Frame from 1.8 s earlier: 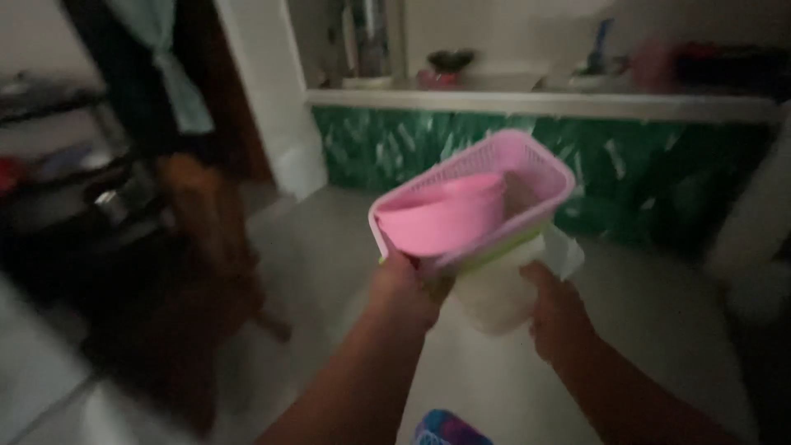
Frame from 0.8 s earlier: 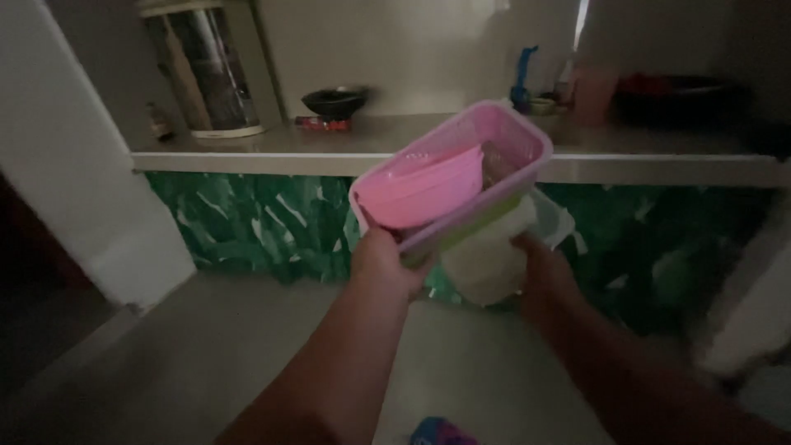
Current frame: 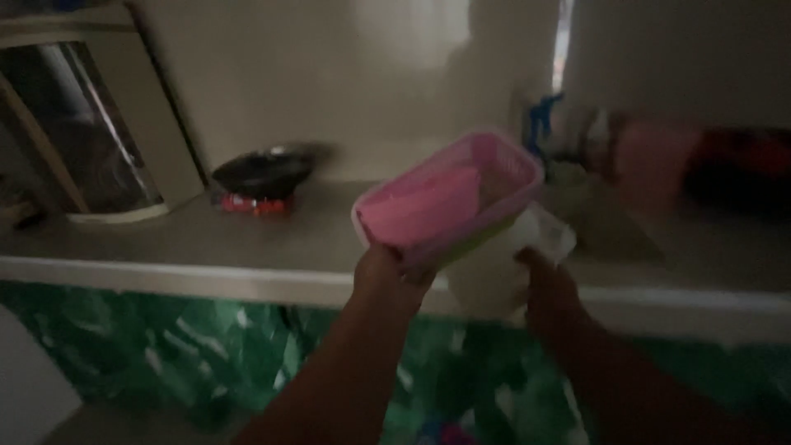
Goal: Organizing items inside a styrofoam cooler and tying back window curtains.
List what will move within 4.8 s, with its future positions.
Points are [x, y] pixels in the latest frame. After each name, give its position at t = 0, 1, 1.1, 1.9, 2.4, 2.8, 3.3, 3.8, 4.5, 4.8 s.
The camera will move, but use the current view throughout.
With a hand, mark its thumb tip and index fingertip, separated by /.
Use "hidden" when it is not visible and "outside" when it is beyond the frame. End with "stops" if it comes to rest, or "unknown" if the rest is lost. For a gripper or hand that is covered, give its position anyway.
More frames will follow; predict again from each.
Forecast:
stack of pink and green plastic baskets with pink bowls: [447, 205] [356, 179] [352, 182] [349, 195] [356, 190] [356, 190] [356, 190] hidden hidden hidden
translucent white plastic container: [504, 263] [414, 205] [410, 201] [401, 203] [396, 201] [397, 204] [397, 204] hidden hidden hidden
left hand: [387, 231]/[402, 230] [357, 197]/[353, 198] [357, 199]/[354, 200] [373, 217]/[373, 220] [375, 196]/[376, 204] [376, 194]/[360, 193] [341, 197]/[316, 179] [390, 98]/[370, 81] [375, 66]/[362, 51] [378, 72]/[369, 50]
right hand: [515, 273]/[517, 259] [426, 208]/[434, 220] [419, 201]/[429, 215] [411, 203]/[416, 199] [400, 199]/[406, 189] [386, 186]/[392, 186] [340, 173]/[340, 158] [374, 87]/[368, 78] [357, 62]/[340, 58] [360, 66]/[343, 59]

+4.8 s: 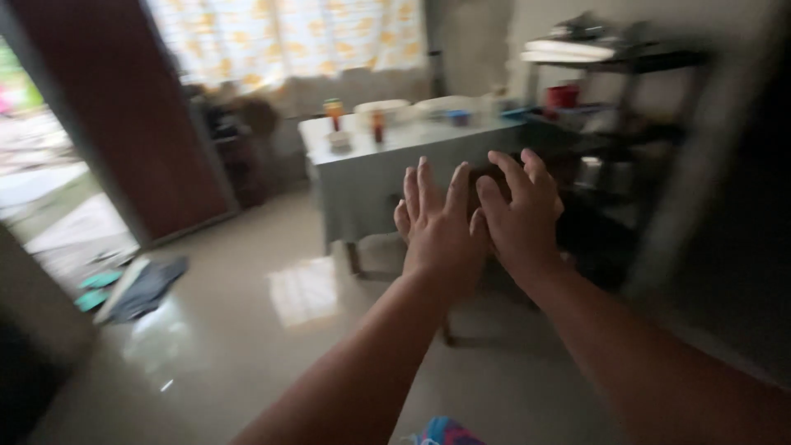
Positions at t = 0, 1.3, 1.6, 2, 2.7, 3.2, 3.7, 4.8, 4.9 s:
left hand: [480, 213]/[461, 162] [225, 97]/[216, 80] [215, 91]/[206, 77] [215, 76]/[209, 65] [242, 63]/[237, 53] [246, 54]/[243, 46] [258, 49]/[257, 41] [241, 39]/[240, 34] [240, 40]/[238, 35]
right hand: [484, 179]/[497, 153] [224, 93]/[223, 83] [212, 83]/[213, 76] [214, 70]/[216, 63] [240, 56]/[241, 52] [246, 48]/[248, 46] [260, 43]/[264, 41] [247, 41]/[247, 41] [244, 41]/[245, 40]

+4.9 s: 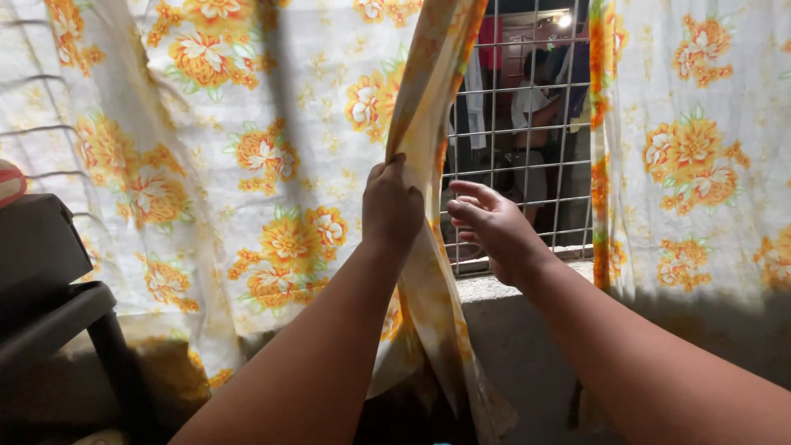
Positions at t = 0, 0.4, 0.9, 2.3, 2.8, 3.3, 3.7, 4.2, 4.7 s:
white curtain with orange flowers: [284, 185] [235, 193] [145, 153] [118, 144] [113, 138] [103, 140] [107, 136] [113, 120] [138, 118]
left hand: [408, 185]/[402, 150] [373, 186]/[366, 174] [187, 86]/[188, 78] [265, 160]/[217, 120] [172, 103]/[168, 103] [176, 97]/[175, 84] [225, 90]/[197, 73] [231, 68]/[203, 69] [249, 88]/[218, 90]
right hand: [451, 202]/[450, 187] [371, 197]/[366, 188] [234, 153]/[247, 138] [228, 104]/[235, 100] [188, 136]/[193, 134] [229, 157]/[228, 161] [230, 155]/[229, 158] [271, 170]/[270, 173] [331, 183]/[327, 187]

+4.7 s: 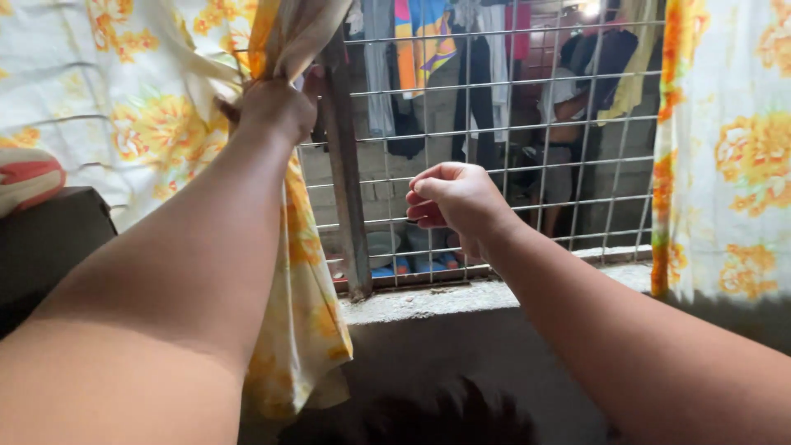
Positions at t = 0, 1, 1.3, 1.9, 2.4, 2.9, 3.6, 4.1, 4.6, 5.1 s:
white curtain with orange flowers: [204, 111] [412, 244] hidden hidden hidden hidden hidden hidden hidden hidden
white curtain with orange flowers: [729, 173] [729, 173] outside outside outside outside outside outside outside outside
left hand: [319, 80]/[283, 83] [777, 124]/[717, 107] outside outside outside outside outside outside outside outside
right hand: [419, 184]/[412, 187] [743, 157]/outside outside outside outside outside outside outside outside outside

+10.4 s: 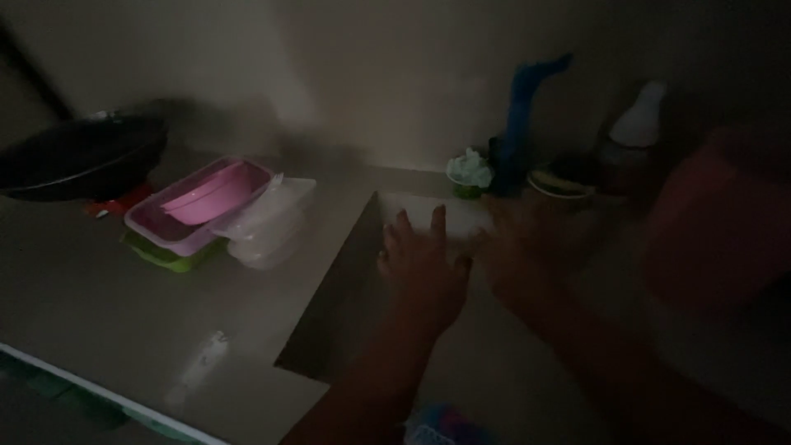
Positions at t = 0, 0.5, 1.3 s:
left hand: [472, 257]/[442, 209] [424, 148]/[407, 127] [424, 128]/[406, 107]
right hand: [476, 234]/[484, 207] [416, 146]/[414, 131] [418, 122]/[411, 109]

